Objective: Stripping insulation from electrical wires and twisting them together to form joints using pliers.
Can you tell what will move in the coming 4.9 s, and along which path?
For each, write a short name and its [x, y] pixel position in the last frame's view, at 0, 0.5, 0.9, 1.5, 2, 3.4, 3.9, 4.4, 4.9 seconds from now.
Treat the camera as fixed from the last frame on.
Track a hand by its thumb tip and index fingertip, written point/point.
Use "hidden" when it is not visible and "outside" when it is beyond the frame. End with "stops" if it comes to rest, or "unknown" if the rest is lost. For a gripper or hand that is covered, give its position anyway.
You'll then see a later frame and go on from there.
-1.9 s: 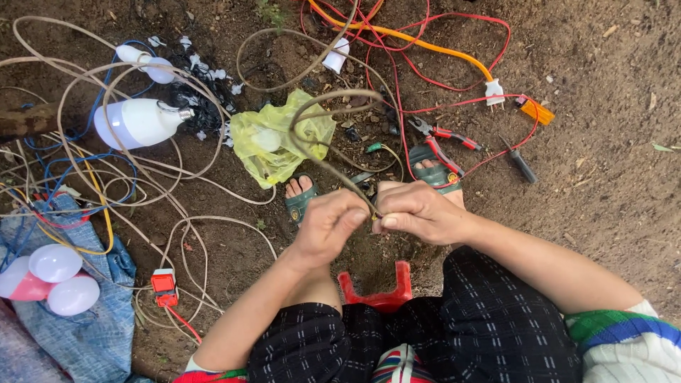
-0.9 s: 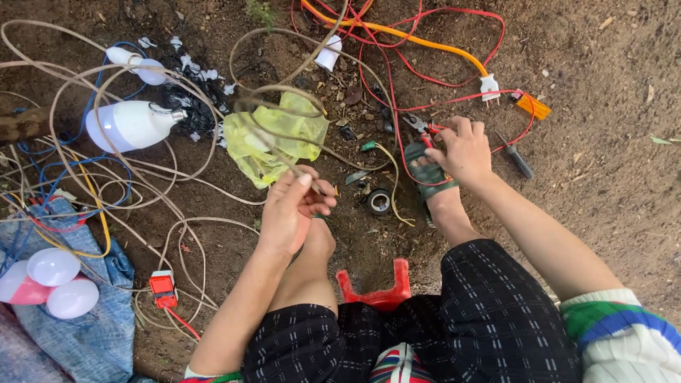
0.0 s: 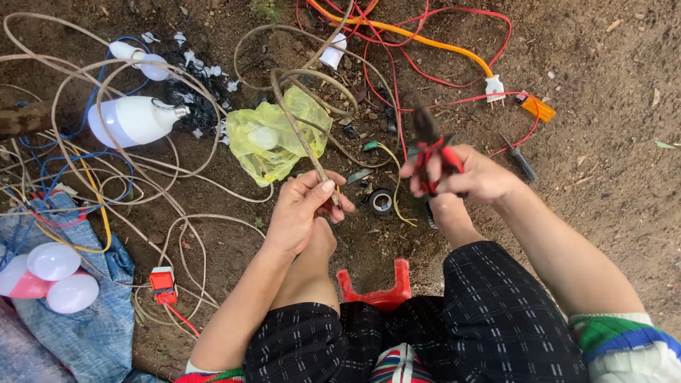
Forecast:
red and black pliers: [431, 151] [392, 189] [388, 189] [380, 193] [385, 202] [388, 212] [385, 224] [397, 244] [386, 217]
thick beige cable: [298, 133] [299, 132] [301, 130] [304, 127] [311, 131] [317, 136] [321, 136] [324, 146] [315, 139]
left hand: [331, 182]/[343, 181] [333, 186]/[341, 186] [337, 187]/[341, 190] [327, 180]/[338, 176] [336, 201]/[344, 219] [343, 231]/[332, 245] [342, 228]/[325, 244] [347, 246]/[336, 257] [346, 237]/[329, 246]
right hand: [435, 193]/[434, 184] [415, 190]/[404, 180] [413, 187]/[397, 179] [405, 192]/[411, 190] [421, 223]/[398, 219] [415, 201]/[399, 187] [411, 240]/[403, 240] [439, 283]/[431, 287] [408, 223]/[399, 207]

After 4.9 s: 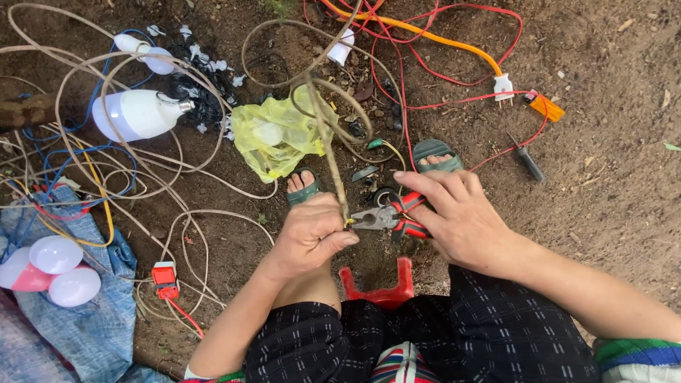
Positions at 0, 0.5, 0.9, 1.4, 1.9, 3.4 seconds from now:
red and black pliers: [394, 216] [388, 216] [394, 220] [399, 226] [411, 240] [394, 208]
thick beige cable: [323, 136] [316, 132] [338, 129] [352, 129] [366, 133] [340, 127]
left hand: [354, 236]/[337, 245] [355, 223]/[353, 211] [351, 216]/[353, 225] [352, 226]/[349, 242] [363, 238]/[349, 252] [354, 225]/[359, 230]
right hand: [417, 222]/[408, 206] [427, 219]/[418, 213] [432, 244]/[418, 247] [430, 265]/[417, 273] [454, 265]/[442, 273] [422, 204]/[416, 199]

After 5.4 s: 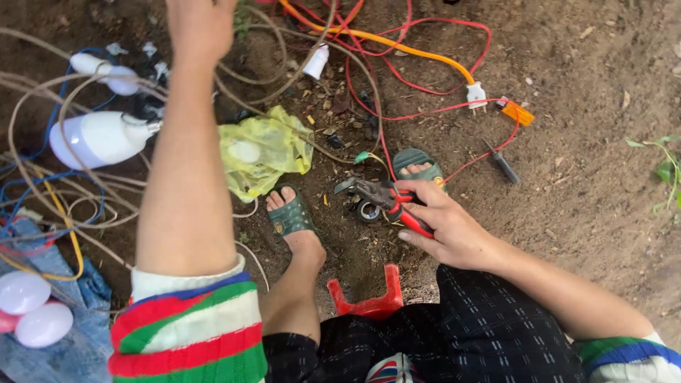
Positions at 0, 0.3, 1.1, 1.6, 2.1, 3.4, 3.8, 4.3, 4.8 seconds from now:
red and black pliers: [388, 202] [420, 186] [382, 191] [405, 171] [380, 174] [359, 227] [357, 228] [364, 248] [369, 256]
thick beige cable: hidden [286, 122] [269, 184] [265, 177] [267, 178] [250, 173] [246, 173] [247, 173] [261, 171]
right hand: [400, 233]/[391, 207] [406, 217]/[394, 201] [375, 210]/[385, 207] [381, 203]/[381, 193] [362, 218]/[363, 216] [369, 254]/[355, 229] [371, 251]/[355, 229] [389, 272]/[376, 277] [398, 292]/[378, 298]

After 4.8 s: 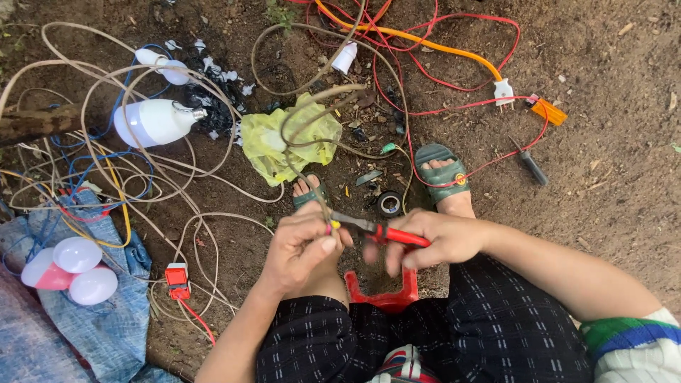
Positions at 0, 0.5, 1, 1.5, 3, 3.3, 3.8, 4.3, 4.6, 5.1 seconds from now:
red and black pliers: [381, 232] [375, 218] [391, 251] [369, 216] [386, 250] [376, 219] [372, 219] [370, 228] [375, 233] [392, 257]
thick beige cable: [285, 144] [282, 143] [303, 153] [286, 144] [298, 149] [284, 143] [291, 144] [291, 147] [296, 148] [314, 154]
left hand: [332, 239]/[339, 253] [329, 229]/[338, 243] [332, 257]/[331, 272] [330, 227]/[334, 243] [336, 250]/[338, 265] [325, 223]/[329, 239] [338, 229]/[343, 247] [327, 235]/[336, 249] [328, 242]/[332, 255] [345, 275]/[341, 282]
right hand: [407, 267]/[387, 272] [404, 233]/[391, 231] [427, 280]/[425, 286] [409, 239]/[382, 219] [417, 279]/[422, 282] [397, 236]/[380, 235] [394, 228]/[390, 222] [382, 250]/[366, 222] [388, 263]/[388, 262] [423, 267]/[392, 293]

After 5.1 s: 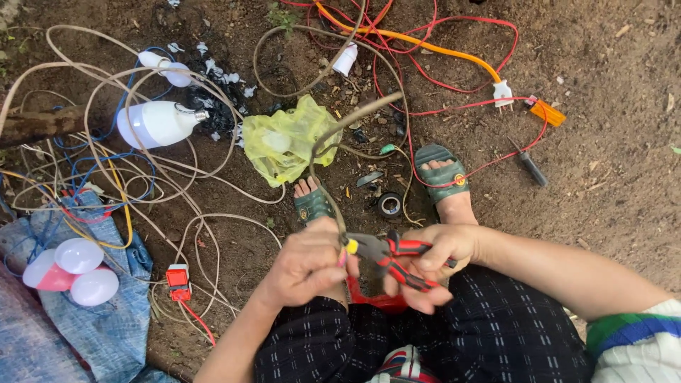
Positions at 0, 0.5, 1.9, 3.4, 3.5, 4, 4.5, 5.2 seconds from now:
red and black pliers: [392, 256] [373, 227] [395, 316] [403, 169] [399, 175] [388, 191] [431, 152] [395, 175]
thick beige cable: [314, 154] [290, 141] [377, 228] [271, 142] [268, 145] [275, 139] [284, 142] [293, 145]
left hand: [344, 273]/[341, 281] [335, 232]/[329, 249] [308, 349]/[310, 341] [313, 224]/[315, 239] [309, 216]/[311, 230] [331, 203]/[344, 208] [352, 219]/[354, 227] [378, 223]/[370, 237]
right hand: [422, 266]/[392, 292] [397, 243]/[368, 186] [438, 322]/[407, 355] [407, 205]/[393, 173] [407, 206]/[394, 163] [413, 205]/[389, 172] [412, 205]/[404, 196] [377, 204]/[370, 189]

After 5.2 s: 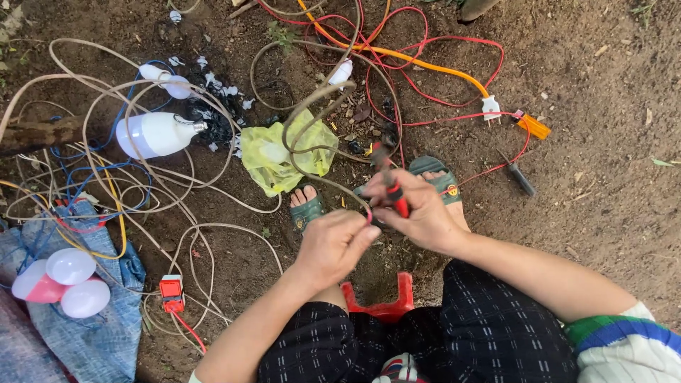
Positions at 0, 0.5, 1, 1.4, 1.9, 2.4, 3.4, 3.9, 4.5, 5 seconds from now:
red and black pliers: [390, 184] [418, 169] [445, 162] [420, 161] [416, 196] [421, 179] [436, 165] [447, 190] [414, 194] [398, 196]
thick beige cable: [293, 154] [314, 162] [307, 168] [312, 165] [302, 160] [309, 161] [310, 157] [294, 156] [308, 153] [306, 154]
left hand: [374, 230]/[366, 244] [364, 217]/[367, 212] [364, 215]/[365, 214] [368, 221]/[364, 216] [380, 250]/[359, 254] [373, 249]/[359, 270] [354, 217]/[359, 215] [318, 197]/[329, 188] [340, 210]/[354, 203] [342, 206]/[355, 199]
right hand: [373, 212]/[367, 198] [389, 224]/[384, 209] [398, 219]/[401, 201] [404, 196]/[404, 196] [380, 244]/[381, 238] [385, 232]/[385, 233] [402, 216]/[398, 203] [443, 250]/[421, 225] [419, 250]/[404, 242] [411, 221]/[394, 211]

